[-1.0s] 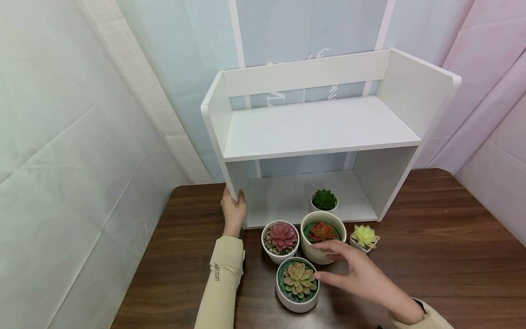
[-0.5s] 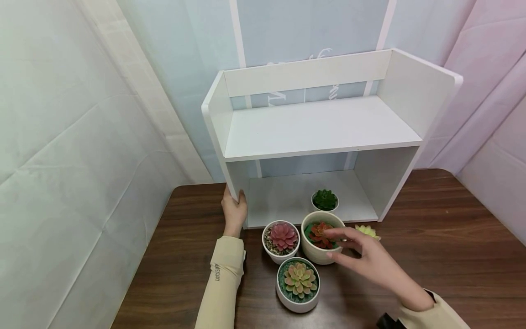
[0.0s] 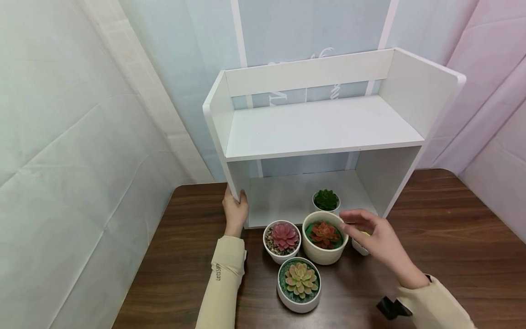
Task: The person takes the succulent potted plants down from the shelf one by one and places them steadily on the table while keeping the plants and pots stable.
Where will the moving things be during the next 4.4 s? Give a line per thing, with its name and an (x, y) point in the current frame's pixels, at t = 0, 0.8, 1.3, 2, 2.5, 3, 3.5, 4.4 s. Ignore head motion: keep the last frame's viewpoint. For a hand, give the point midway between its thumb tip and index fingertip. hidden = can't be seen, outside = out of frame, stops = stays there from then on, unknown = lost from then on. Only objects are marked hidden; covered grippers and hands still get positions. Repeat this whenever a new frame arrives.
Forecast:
right hand: (346, 222) (353, 210) (348, 204) (340, 202) (336, 201) (332, 200) (332, 201) (343, 198)

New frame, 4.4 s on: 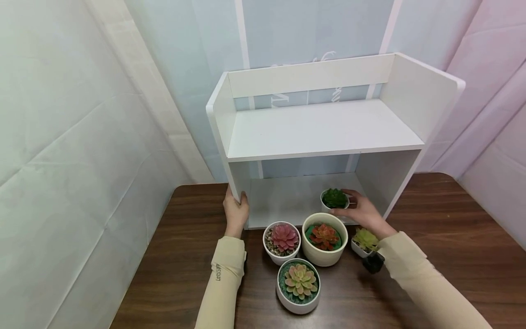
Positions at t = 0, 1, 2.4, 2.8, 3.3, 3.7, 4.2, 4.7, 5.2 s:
dark green succulent in a small round white pot: (334, 201) (348, 202) (362, 216) (372, 229) (374, 248) (370, 263) (362, 272) (358, 276) (355, 278)
right hand: (342, 200) (358, 200) (372, 217) (383, 230) (387, 250) (380, 265) (372, 274) (368, 277) (365, 278)

